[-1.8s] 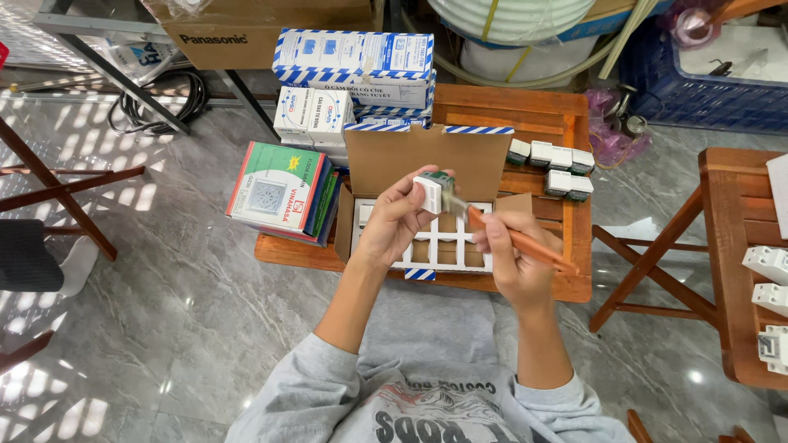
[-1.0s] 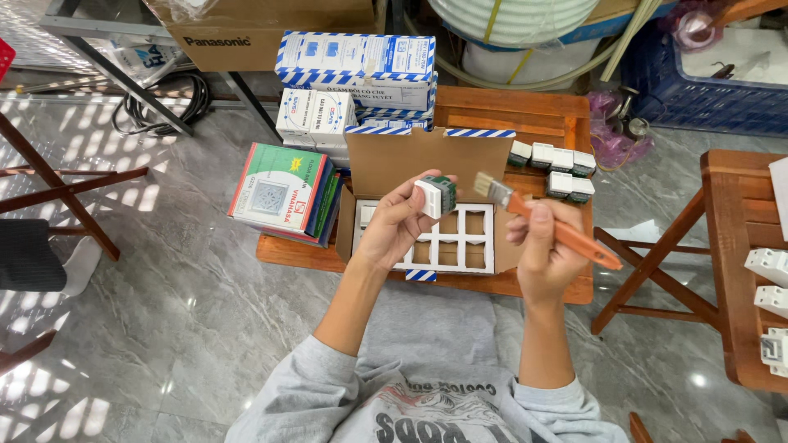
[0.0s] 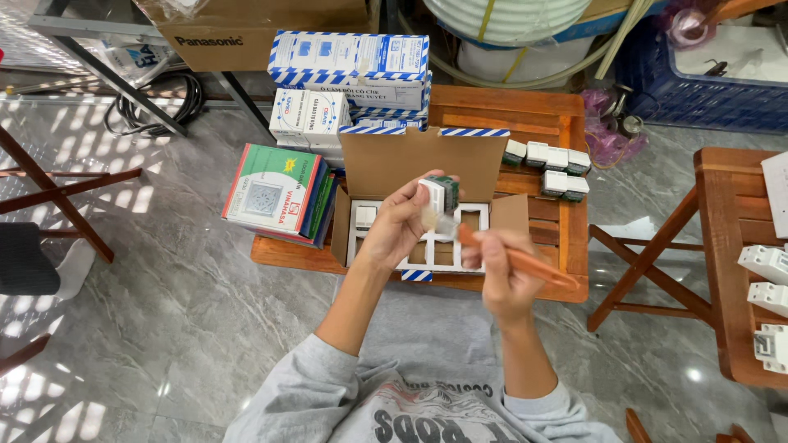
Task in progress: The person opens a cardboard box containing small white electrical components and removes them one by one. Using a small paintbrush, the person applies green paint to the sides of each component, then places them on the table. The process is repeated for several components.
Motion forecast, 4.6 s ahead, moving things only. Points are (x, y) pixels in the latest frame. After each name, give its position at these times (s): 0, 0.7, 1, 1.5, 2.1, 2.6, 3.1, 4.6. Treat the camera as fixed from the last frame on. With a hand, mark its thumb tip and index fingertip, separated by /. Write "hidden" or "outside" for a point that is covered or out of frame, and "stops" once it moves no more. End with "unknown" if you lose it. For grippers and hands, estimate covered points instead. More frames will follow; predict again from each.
orange-handled paintbrush: (499, 252) (551, 235) (534, 218) (529, 210) stops
white and green switch module: (440, 194) (424, 201) (421, 204) (420, 205) (441, 195) (449, 198) (457, 201) (444, 202)
left hand: (428, 186)/(446, 175) (415, 190)/(425, 185) (414, 191)/(425, 185) (417, 195)/(424, 188) (439, 198)/(438, 169) (443, 198)/(446, 174) (459, 224)/(453, 173) (437, 192)/(446, 176)
right hand: (500, 230)/(488, 228) (553, 253)/(556, 228) (537, 257)/(533, 237) (527, 248)/(534, 231) (447, 210)/(454, 169) (453, 208)/(460, 171) (470, 192)/(465, 176) (451, 215)/(458, 178)

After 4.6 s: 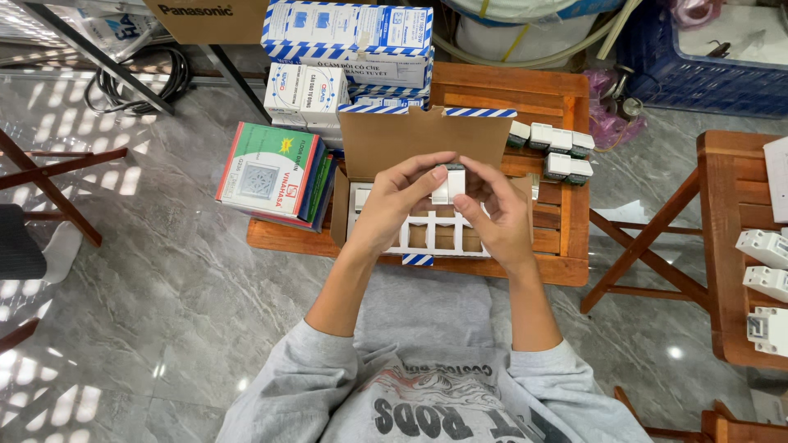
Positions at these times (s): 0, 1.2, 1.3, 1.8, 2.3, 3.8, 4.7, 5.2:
white and green switch module: (448, 183) (457, 182) (456, 181) (407, 186) (382, 213) (369, 234) stops
white and green switch module: (560, 140) (560, 140) (560, 140) (560, 140) (560, 140) (560, 140) (561, 138) (577, 132)
left hand: (443, 172)/(450, 155) (458, 207)/(457, 154) (458, 206)/(456, 155) (407, 196)/(402, 167) (380, 228)/(380, 197) (365, 252)/(369, 222) (506, 274)/(509, 257) (511, 254)/(510, 248)
right hand: (455, 196)/(463, 158) (463, 198)/(470, 158) (462, 196)/(468, 158) (412, 195)/(416, 163) (387, 219)/(386, 195) (447, 212)/(445, 196) (552, 152)/(562, 124) (562, 145)/(581, 123)

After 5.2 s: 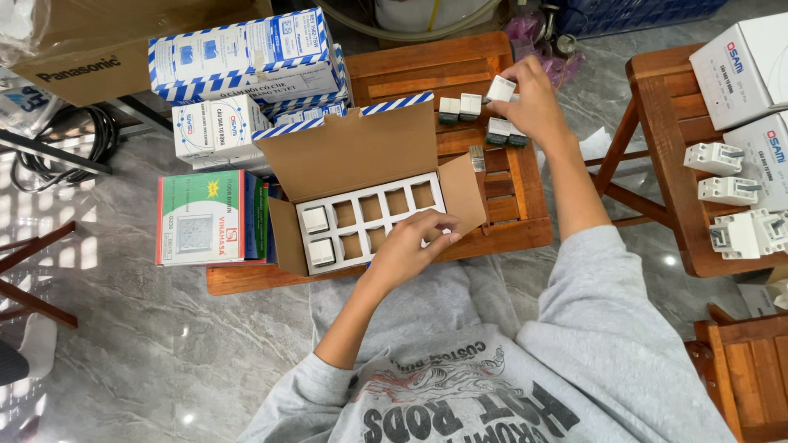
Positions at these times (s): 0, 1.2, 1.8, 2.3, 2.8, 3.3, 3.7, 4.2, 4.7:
orange-handled paintbrush: (480, 182) (486, 179) (520, 221) (455, 244) (450, 239) (447, 240) (435, 250) (449, 262) (439, 270)
white and green switch module: (500, 91) (380, 197) (384, 196) (373, 197) (375, 201) (371, 203) (366, 197) (368, 200) (374, 203)
left hand: (457, 236)/(457, 229) (387, 209)/(380, 172) (377, 200)/(381, 172) (360, 196)/(374, 173) (359, 198)/(376, 174) (357, 200)/(374, 176) (351, 195)/(370, 172) (352, 200)/(374, 173) (356, 200)/(376, 175)
right hand: (489, 108)/(502, 81) (481, 186)/(476, 176) (534, 209)/(518, 202) (424, 242)/(427, 237) (426, 236)/(426, 228) (422, 235)/(424, 230) (407, 244)/(406, 242) (428, 247)/(422, 239) (412, 270)/(411, 262)

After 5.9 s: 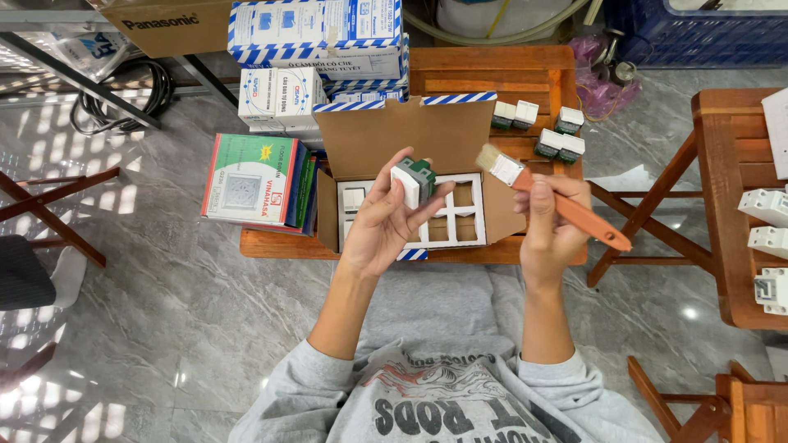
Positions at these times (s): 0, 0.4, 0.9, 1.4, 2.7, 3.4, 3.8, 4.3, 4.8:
orange-handled paintbrush: (552, 198) (534, 203) (535, 204) (516, 211) (503, 216) (498, 230) (478, 226) (511, 207) (488, 232)
left hand: (399, 184)/(414, 152) (399, 186)/(406, 154) (403, 187)/(405, 155) (402, 184)/(415, 163) (406, 185)/(424, 171) (400, 177)/(416, 161) stops
right hand: (547, 183)/(542, 179) (523, 187)/(518, 185) (523, 188)/(517, 187) (502, 197)/(499, 195) (479, 205)/(478, 199) (478, 222)/(471, 214) (464, 218)/(457, 210) (488, 205)/(479, 196) (481, 219)/(471, 214)

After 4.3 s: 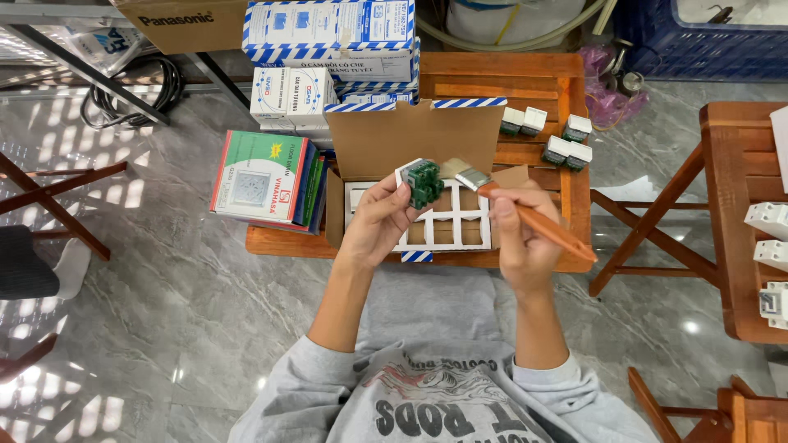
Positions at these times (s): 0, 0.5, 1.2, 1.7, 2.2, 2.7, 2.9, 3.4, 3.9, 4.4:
orange-handled paintbrush: (517, 209) (493, 234) (537, 212) (487, 247) (512, 225) (522, 202) (511, 216) (520, 202) (517, 217) (513, 208)
left hand: (407, 182)/(425, 166) (403, 175)/(421, 163) (406, 181)/(422, 162) (414, 190)/(428, 157) (424, 206)/(414, 161) (429, 215)/(419, 170) stops
right hand: (495, 207)/(485, 198) (487, 221)/(477, 215) (523, 206)/(515, 199) (474, 235)/(464, 222) (502, 203)/(495, 209) (517, 188)/(501, 193) (507, 199)/(490, 211) (517, 192)/(501, 194) (518, 204)/(500, 208) (526, 193)/(506, 201)

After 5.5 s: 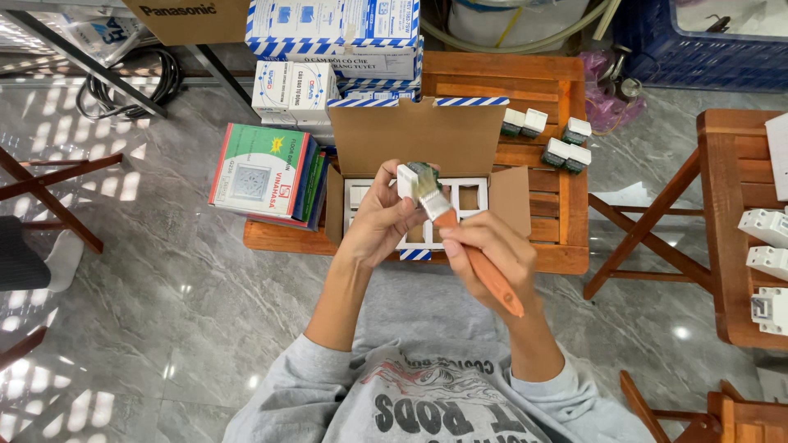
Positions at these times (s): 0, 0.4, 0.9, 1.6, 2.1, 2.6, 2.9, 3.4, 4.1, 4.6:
orange-handled paintbrush: (465, 244) (474, 252) (491, 241) (484, 252) (487, 228) (503, 246) (495, 238) (505, 248) (565, 212) (543, 193)
left hand: (416, 198)/(402, 171) (412, 192)/(404, 166) (407, 188)/(403, 164) (406, 189)/(406, 161) (413, 193)/(422, 157) (412, 189)/(429, 160) (410, 190)/(428, 164) (406, 188)/(425, 164) (394, 181)/(412, 159) (422, 188)/(422, 160)
right hand: (446, 238)/(445, 232) (451, 228)/(444, 229) (482, 228)/(464, 228) (463, 234)/(450, 244) (481, 224)/(471, 213) (482, 221)/(467, 226) (486, 217)/(471, 217) (489, 221)/(474, 234) (552, 204)/(559, 195) (541, 212)/(547, 185)

